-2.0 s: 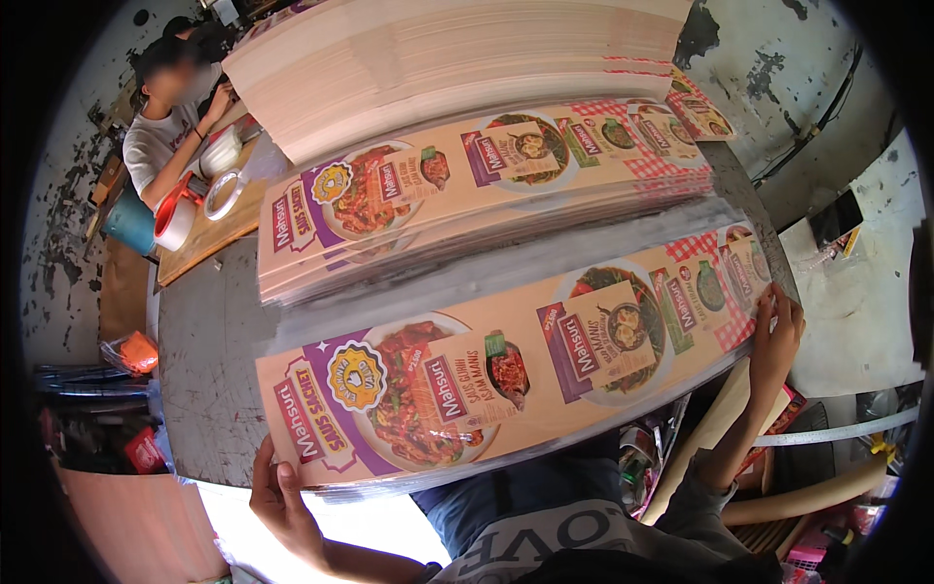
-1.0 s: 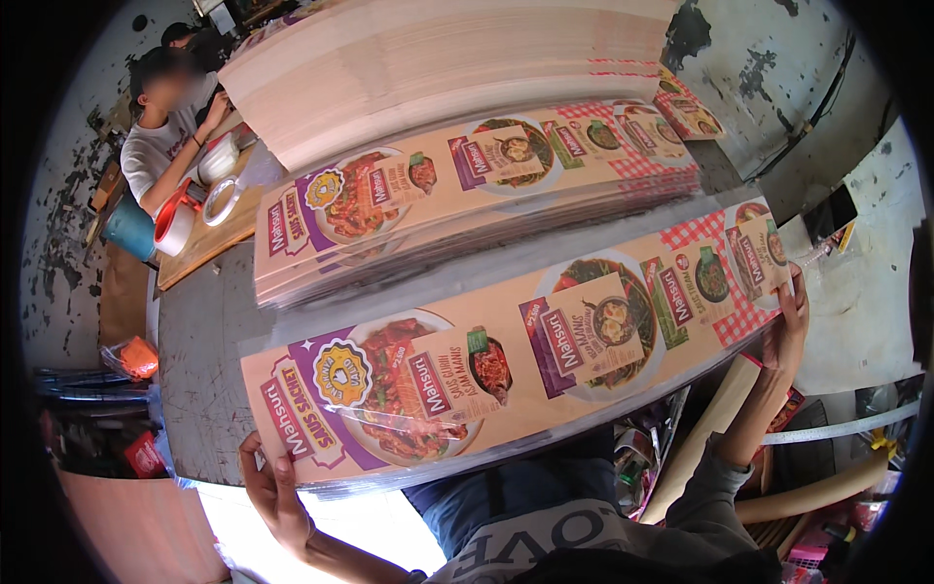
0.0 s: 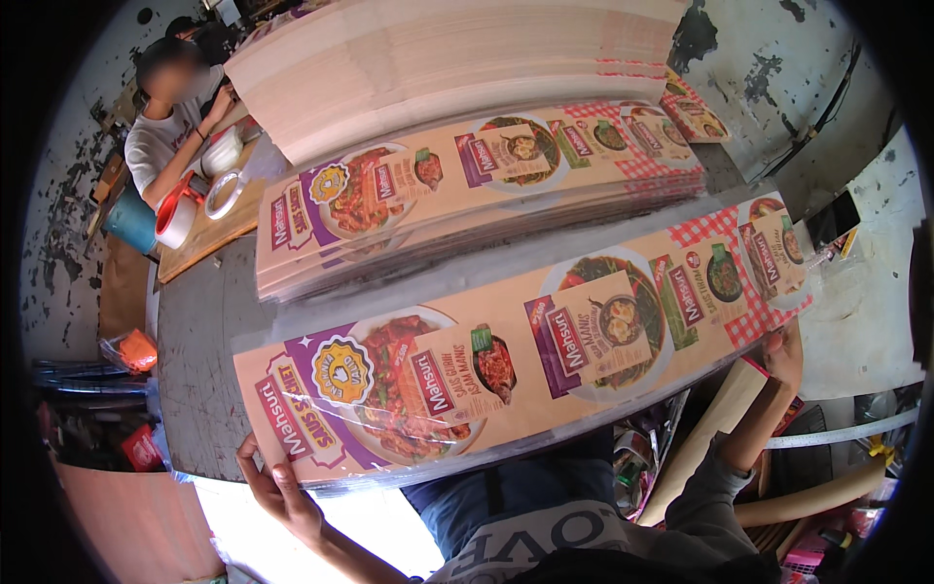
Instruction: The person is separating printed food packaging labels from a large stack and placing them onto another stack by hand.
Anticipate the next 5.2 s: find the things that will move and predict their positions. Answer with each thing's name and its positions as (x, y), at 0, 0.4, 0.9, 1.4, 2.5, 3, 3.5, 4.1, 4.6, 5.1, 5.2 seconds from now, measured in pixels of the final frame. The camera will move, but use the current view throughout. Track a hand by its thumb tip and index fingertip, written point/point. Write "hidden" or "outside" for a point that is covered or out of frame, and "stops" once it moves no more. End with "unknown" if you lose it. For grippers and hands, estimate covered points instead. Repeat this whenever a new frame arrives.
printed Mahsuri card in clear sleeve: (531, 350) (526, 460) (525, 344) (441, 179) (454, 170) (455, 171) (457, 168) (456, 171) (452, 173) (462, 174) (461, 171)
left hand: (272, 466)/(255, 435) (260, 477)/(238, 446) (245, 445)/(245, 423) (198, 314)/(202, 301) (247, 269)/(246, 256) (254, 271)/(251, 256) (253, 271)/(248, 253) (254, 270)/(250, 252) (256, 268)/(253, 253) (261, 255)/(257, 242) (263, 256)/(251, 240)
right hand: (777, 340)/(774, 289) (786, 330)/(771, 262) (790, 317)/(778, 279) (760, 172)/(742, 143) (689, 161)/(684, 149) (691, 155)/(686, 148) (688, 157)/(685, 147) (687, 155)/(686, 144) (690, 154)/(689, 142) (697, 148)/(692, 148) (696, 147)/(690, 148)

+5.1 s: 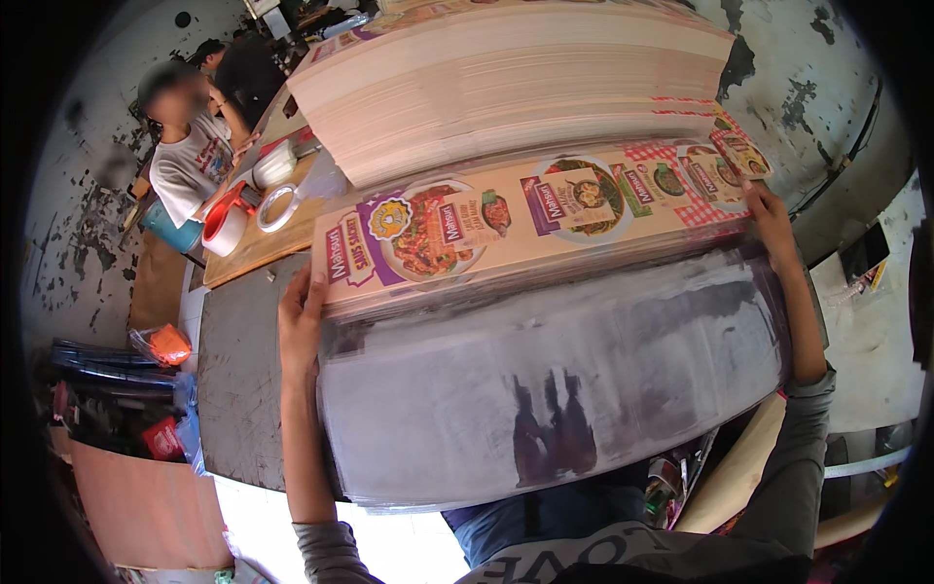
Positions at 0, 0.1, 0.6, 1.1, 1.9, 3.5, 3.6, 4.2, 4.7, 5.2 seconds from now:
printed Mahsuri sauce card: hidden hidden hidden hidden (524, 3) (608, 300) (605, 299) (594, 239) (367, 191) (131, 262)
clear plastic sleeve: hidden hidden hidden hidden hidden hidden hidden (579, 404) (568, 382) (554, 405)
left hand: (322, 276)/(315, 261) (325, 278)/(309, 259) (341, 298)/(317, 248) (452, 431)/(408, 355) (412, 402)/(395, 369) (411, 402)/(406, 378) (409, 403)/(406, 380) (398, 409)/(417, 374) (394, 407)/(386, 405) (400, 411)/(397, 408)
right hand: (743, 187)/(738, 186) (742, 186)/(736, 186) (732, 200)/(729, 170) (689, 78)/(673, 38) (608, 19)/(619, 12) (676, 326)/(668, 232) (674, 320)/(669, 225) (667, 242)/(689, 179) (430, 156)/(478, 104) (142, 229)/(187, 167)

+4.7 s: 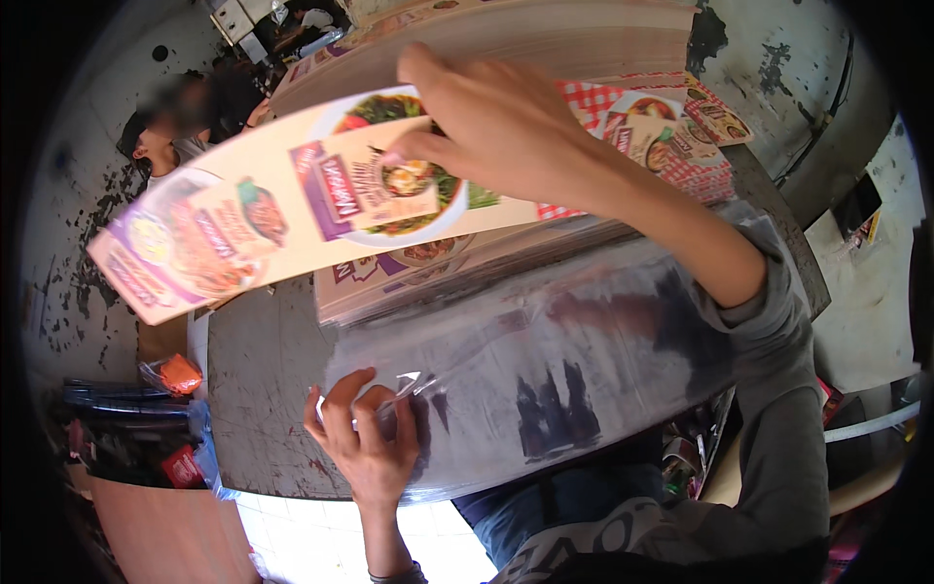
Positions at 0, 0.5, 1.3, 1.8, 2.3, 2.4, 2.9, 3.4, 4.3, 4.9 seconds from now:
printed Mahsuri sauce card: (343, 190) (133, 278) (484, 264) (562, 259) (567, 247) (566, 248) (569, 245) (562, 246) (573, 254) (571, 260)
clear plastic sleeve: (562, 358) (552, 383) (566, 386) (564, 391) (557, 394) stops
left hand: (394, 400)/(384, 397) (400, 403)/(396, 401) (360, 385)/(340, 382) (324, 377)/(305, 356) (316, 372)/(315, 358) (314, 370)/(314, 359) (315, 371)/(313, 360) (312, 372)/(307, 361) (317, 373)/(315, 368) (314, 374)/(314, 372)
right hand: (397, 150)/(436, 97) (142, 247)/(178, 188) (537, 233)/(545, 204) (623, 229)/(616, 195) (634, 223)/(631, 183) (634, 225)/(632, 184) (638, 219)/(638, 179) (627, 221)/(631, 187) stops

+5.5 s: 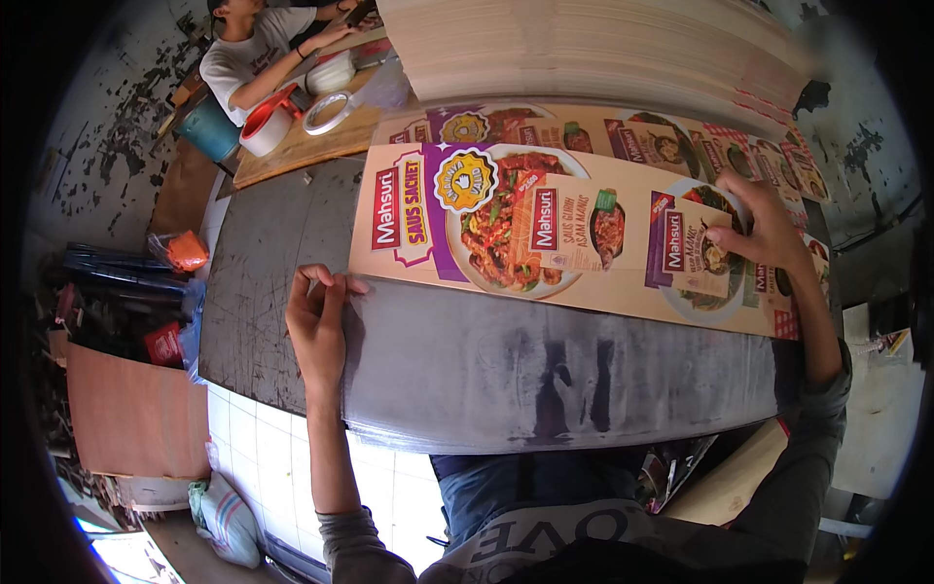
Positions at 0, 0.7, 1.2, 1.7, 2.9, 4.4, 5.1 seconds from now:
printed Mahsuri sauce card: (639, 241) (642, 239) (636, 248) (637, 243) (650, 242) (630, 270) (624, 277)
clear plastic sleeve: (584, 374) (581, 373) (584, 377) (583, 372) (582, 369) (613, 369) (619, 356)
left hand: (336, 277)/(332, 281) (338, 274)/(331, 277) (326, 279)/(314, 279) (331, 280)/(314, 281) (334, 276)/(326, 283) (373, 260)/(350, 221) (439, 267)/(406, 203)
right hand: (711, 236)/(719, 203) (714, 235)/(724, 199) (703, 240)/(708, 209) (706, 236)/(720, 207) (724, 238)/(733, 203) (750, 285)/(755, 224) (782, 282)/(791, 244)

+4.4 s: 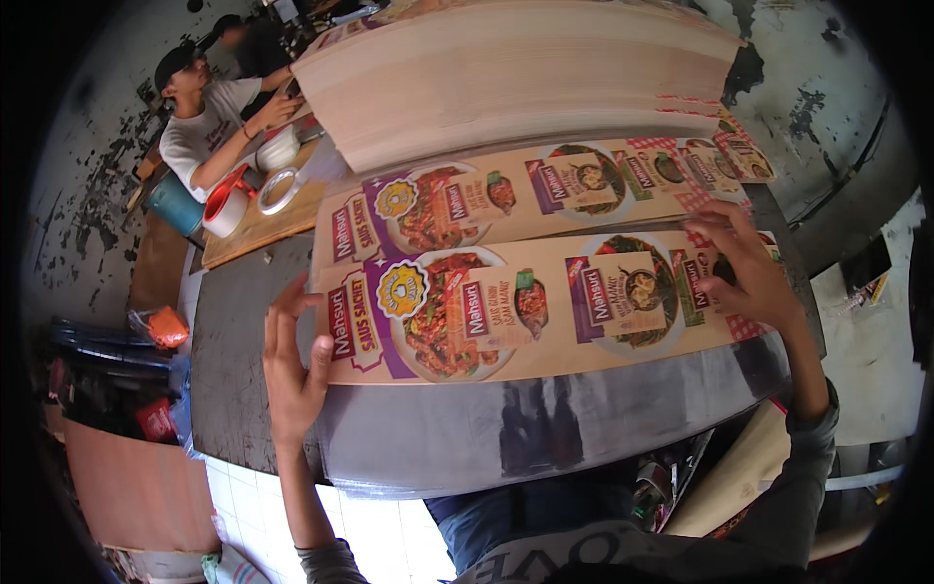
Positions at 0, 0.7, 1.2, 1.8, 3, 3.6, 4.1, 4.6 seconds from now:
printed Mahsuri sauce card: (566, 304) (565, 311) (570, 323) (569, 332) (572, 340) (574, 346) (575, 355) (576, 366)
clear plastic sleeve: (572, 397) (571, 385) (577, 375) (575, 385) (576, 393) (576, 393) (578, 395) (578, 401)
left hand: (332, 332)/(309, 297) (391, 331)/(356, 274) (375, 322)/(343, 295) (344, 343)/(332, 311) (353, 338)/(342, 311) (354, 335)/(338, 320) (356, 332)/(337, 327) (351, 327)/(330, 336)
right hand: (698, 288)/(695, 227) (736, 274)/(738, 235) (734, 265)/(741, 238) (727, 286)/(735, 236) (729, 269)/(733, 238) (726, 272)/(735, 241) (722, 273)/(736, 246) (721, 277)/(738, 249)

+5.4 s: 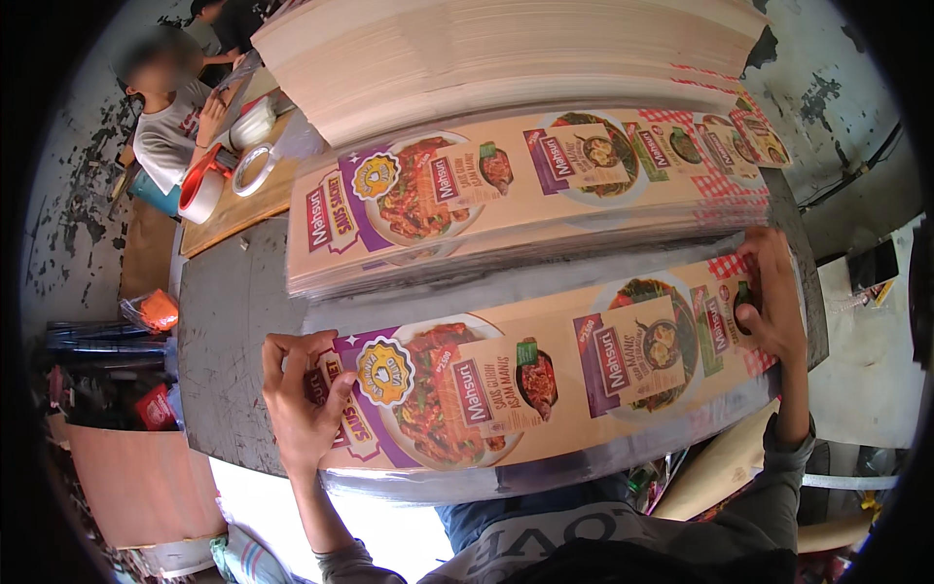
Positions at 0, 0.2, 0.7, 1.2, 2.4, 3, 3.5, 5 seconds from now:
printed Mahsuri sauce card: (574, 374) (575, 381) (575, 382) (574, 385) (579, 399) (577, 407) (579, 397) (584, 397)
left hand: (355, 371)/(327, 341) (350, 371)/(324, 348) (331, 369)/(319, 348) (340, 399)/(316, 353) (353, 358)/(336, 360) (352, 355)/(338, 356) (336, 356)/(318, 350) (336, 469)/(302, 434)
right hand: (732, 313)/(748, 253) (741, 303)/(752, 256) (741, 285)/(750, 260) (767, 293)/(776, 257) (723, 296)/(739, 282) (727, 286)/(740, 280) (768, 276)/(787, 269) (803, 328)/(810, 314)

